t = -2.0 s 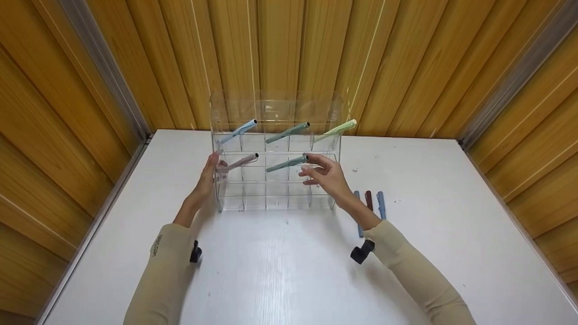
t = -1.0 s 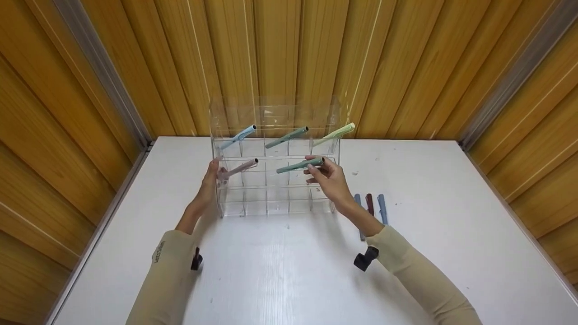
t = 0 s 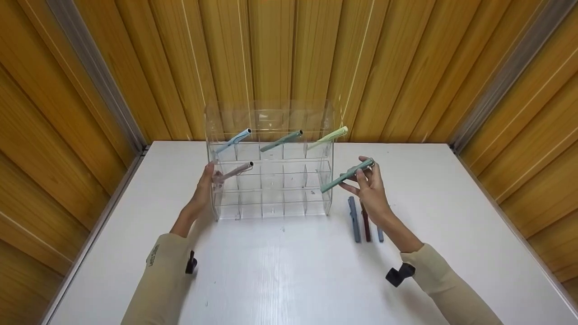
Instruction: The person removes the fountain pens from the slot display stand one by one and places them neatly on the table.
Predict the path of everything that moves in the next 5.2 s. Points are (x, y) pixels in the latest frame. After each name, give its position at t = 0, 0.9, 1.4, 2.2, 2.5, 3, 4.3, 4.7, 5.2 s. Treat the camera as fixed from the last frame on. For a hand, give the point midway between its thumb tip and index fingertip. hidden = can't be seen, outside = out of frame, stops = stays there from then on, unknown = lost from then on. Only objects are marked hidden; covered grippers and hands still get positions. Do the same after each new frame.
sage green fountain pen: (348, 175) (367, 190) (377, 195) (387, 200) (389, 204) (390, 209) (389, 218) stops
right hand: (364, 166) (379, 180) (387, 182) (394, 189) (394, 193) (394, 200) (393, 210) stops

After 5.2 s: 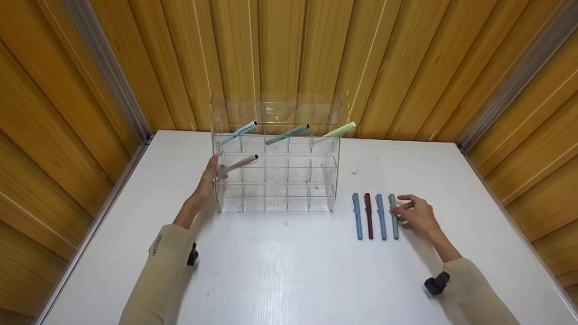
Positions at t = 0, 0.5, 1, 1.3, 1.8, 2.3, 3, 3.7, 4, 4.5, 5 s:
pale pink fountain pen: (239, 163) (239, 163) (239, 163) (239, 163) (239, 163) (239, 163) (239, 163) (239, 163) (239, 164) (244, 164) (259, 161)
right hand: (400, 207) (398, 197) (373, 199) (353, 208) (326, 204) (297, 198) (272, 180) (255, 164) (249, 164) (258, 163) (275, 157)

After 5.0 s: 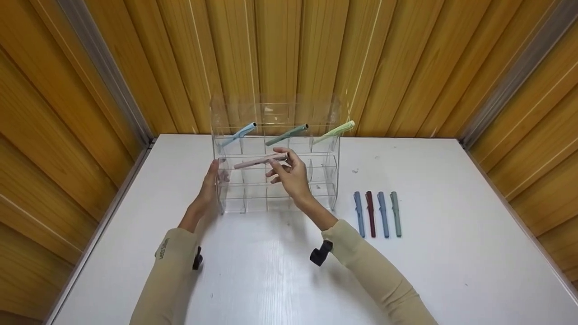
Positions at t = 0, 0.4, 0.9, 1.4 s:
pale pink fountain pen: (260, 162) (268, 165) (280, 168) (297, 175)
right hand: (275, 158) (284, 156) (296, 157) (314, 160)

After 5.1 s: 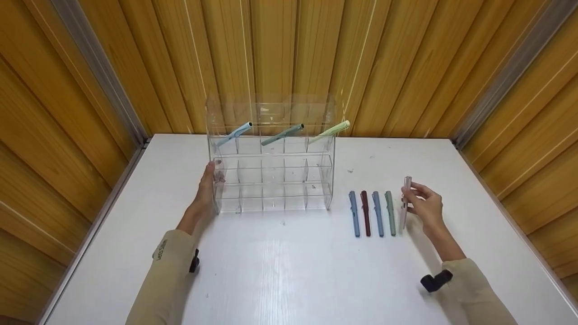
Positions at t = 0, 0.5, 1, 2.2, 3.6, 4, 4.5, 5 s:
pale pink fountain pen: (405, 204) (406, 210) (403, 212) (404, 220) (404, 220) hidden hidden hidden
right hand: (411, 189) (409, 200) (405, 202) (411, 199) (357, 160) (349, 139) (342, 133) (337, 131)

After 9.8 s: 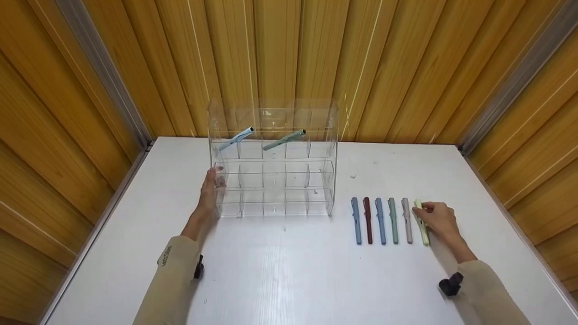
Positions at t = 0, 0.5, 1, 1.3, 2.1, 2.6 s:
right hand: (423, 210) (422, 209) (428, 208) (416, 204) (374, 184) (340, 163)

